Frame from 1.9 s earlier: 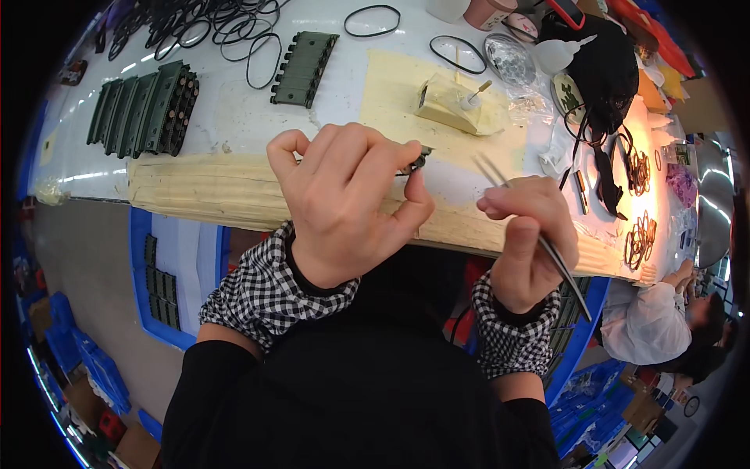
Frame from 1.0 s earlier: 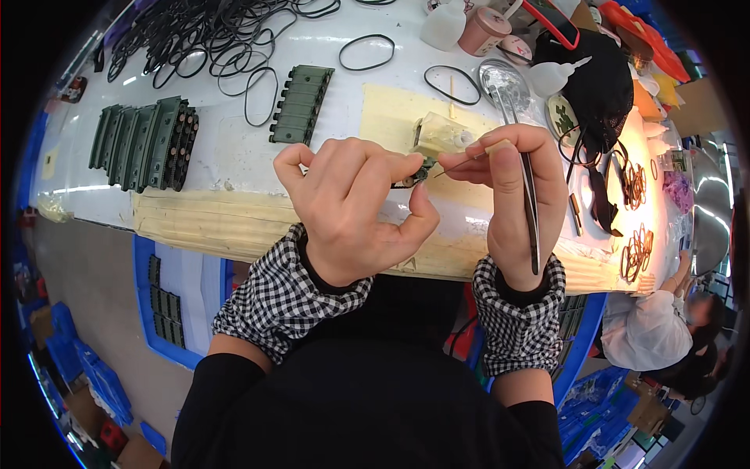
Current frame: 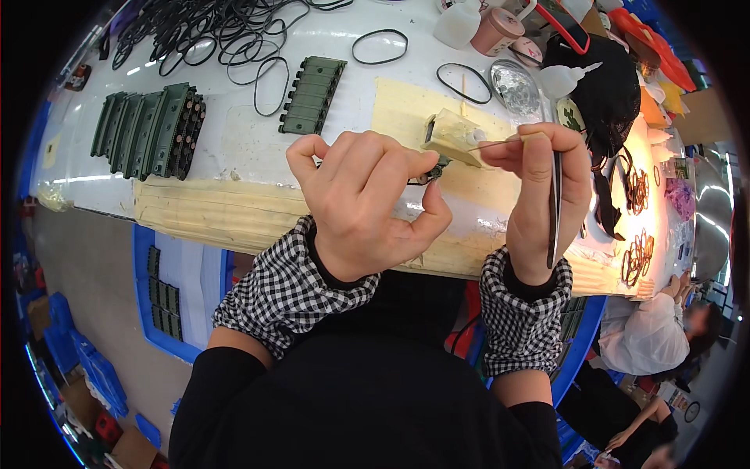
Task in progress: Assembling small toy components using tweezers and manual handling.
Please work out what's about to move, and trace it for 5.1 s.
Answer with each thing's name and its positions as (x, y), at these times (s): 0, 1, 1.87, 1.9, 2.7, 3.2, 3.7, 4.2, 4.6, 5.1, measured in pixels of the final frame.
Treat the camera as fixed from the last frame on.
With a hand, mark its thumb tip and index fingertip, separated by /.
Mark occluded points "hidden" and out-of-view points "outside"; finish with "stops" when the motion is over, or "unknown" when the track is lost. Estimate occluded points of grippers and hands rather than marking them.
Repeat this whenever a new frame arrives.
green toy tank chassis with tracks: (427, 172) hidden (404, 168) (402, 167) (442, 218) (435, 213) (406, 195) (429, 211) (430, 219) (423, 216)
metal tweezers: (554, 193) (532, 191) (535, 190) (543, 199) (554, 234) (571, 210) (533, 196) (494, 226) (487, 232) (497, 238)
thin glue applicator needle: (492, 143) (471, 159) (503, 133) (511, 136) (501, 187) (521, 142) (485, 124) stops
right hand: (526, 136)/(517, 133) (500, 147)/(492, 144) (513, 136)/(526, 139) (520, 137)/(534, 141) (521, 187)/(516, 174) (556, 144)/(551, 144) (500, 154)/(517, 133) (452, 208)/(463, 185) (445, 216)/(454, 196) (454, 220)/(462, 212)

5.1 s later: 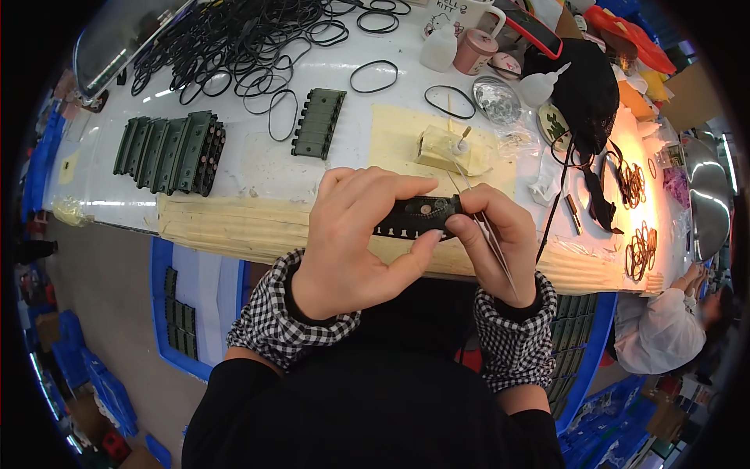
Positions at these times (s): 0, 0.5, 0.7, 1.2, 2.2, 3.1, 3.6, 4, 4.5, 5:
green toy tank chassis with tracks: (416, 217) (440, 246) (440, 243) (437, 246) (426, 266) (407, 285) (401, 249) (397, 226) (424, 227) (432, 223)
metal tweezers: (485, 232) (510, 219) (513, 217) (505, 240) (498, 249) (483, 278) (477, 243) (476, 229) (489, 238) (531, 218)
left hand: (422, 229)/(430, 194) (413, 225)/(447, 220) (410, 218)/(450, 209) (421, 244)/(441, 235) (417, 252)/(437, 253) (405, 291)/(421, 273) (401, 258)/(417, 237) (396, 234)/(412, 212) (394, 209)/(433, 208) (396, 195)/(448, 201)
right hand: (445, 220)/(452, 212) (461, 207)/(459, 215) (470, 197)/(465, 199) (461, 248)/(460, 220) (457, 252)/(448, 234) (443, 281)/(436, 260) (437, 245)/(428, 223) (437, 224)/(424, 202) (447, 208)/(443, 177) (501, 184)/(485, 167)

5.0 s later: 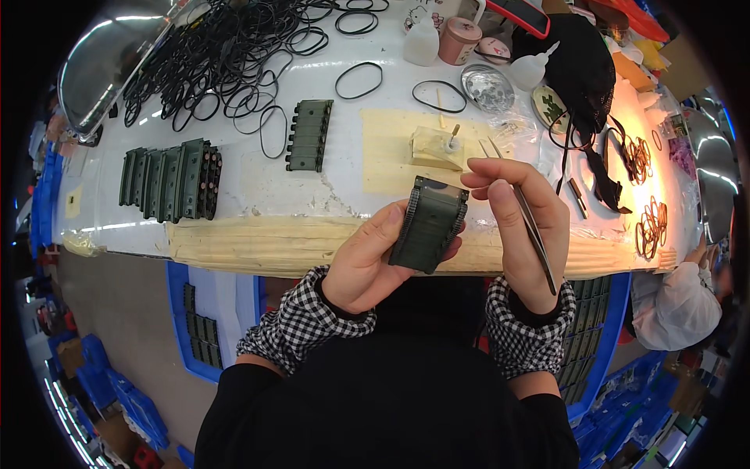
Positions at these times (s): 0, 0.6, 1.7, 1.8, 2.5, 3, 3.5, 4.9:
green toy tank chassis with tracks: (429, 225) (415, 212) (412, 220) (411, 220) (410, 219) (411, 225) (401, 210) (412, 204)
metal tweezers: (525, 215) (522, 212) (490, 234) (489, 233) (486, 236) (478, 247) (514, 222) (516, 216)
left hand: (390, 202)/(443, 201) (378, 201)/(416, 187) (408, 232)/(403, 171) (411, 236)/(405, 171) (408, 239)/(407, 178) (406, 245)/(408, 185) (399, 218)/(394, 174) (372, 188)/(422, 175)
right hand: (492, 183)/(475, 166) (486, 183)/(475, 171) (446, 210)/(453, 188) (445, 208)/(452, 186) (439, 211)/(445, 188) (434, 219)/(434, 199) (473, 198)/(467, 180) (499, 192)/(487, 188)

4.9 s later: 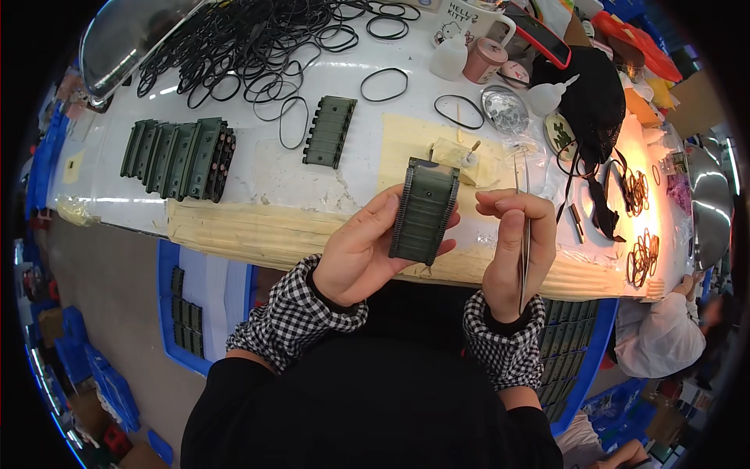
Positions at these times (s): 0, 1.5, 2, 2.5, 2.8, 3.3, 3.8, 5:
green toy tank chassis with tracks: (424, 211) (373, 201) (388, 202) (392, 210) (393, 209) (397, 238) (395, 251) (420, 222)
metal tweezers: (524, 232) (475, 248) (455, 256) (463, 254) (471, 258) (463, 255) (461, 258) (464, 245)
left hand: (389, 190)/(436, 184) (375, 215)/(383, 194) (385, 211)/(399, 191) (390, 222)/(402, 201) (393, 224)/(403, 203) (394, 253)/(398, 237) (399, 249)/(408, 213) (395, 232)/(389, 208)
right hand: (510, 208)/(498, 203) (446, 231)/(440, 205) (426, 234)/(423, 198) (433, 232)/(434, 196) (437, 232)/(438, 197) (419, 240)/(422, 212) (399, 263)/(423, 202) (425, 232)/(430, 214)

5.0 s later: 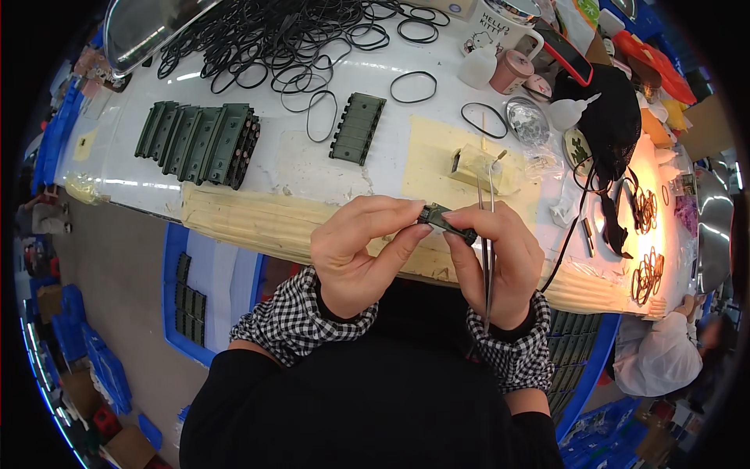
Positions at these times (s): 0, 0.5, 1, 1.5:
green toy tank chassis with tracks: (445, 223) (442, 209) (289, 176) (277, 156)
metal tweezers: (486, 249) (471, 258) (489, 273) (531, 198)
left hand: (420, 231)/(417, 207) (390, 195)/(416, 181) (314, 203)/(292, 149) (284, 170)/(263, 146)
right hand: (449, 234)/(457, 216) (443, 239)/(438, 231) (442, 282)/(453, 249) (512, 163)/(517, 149)

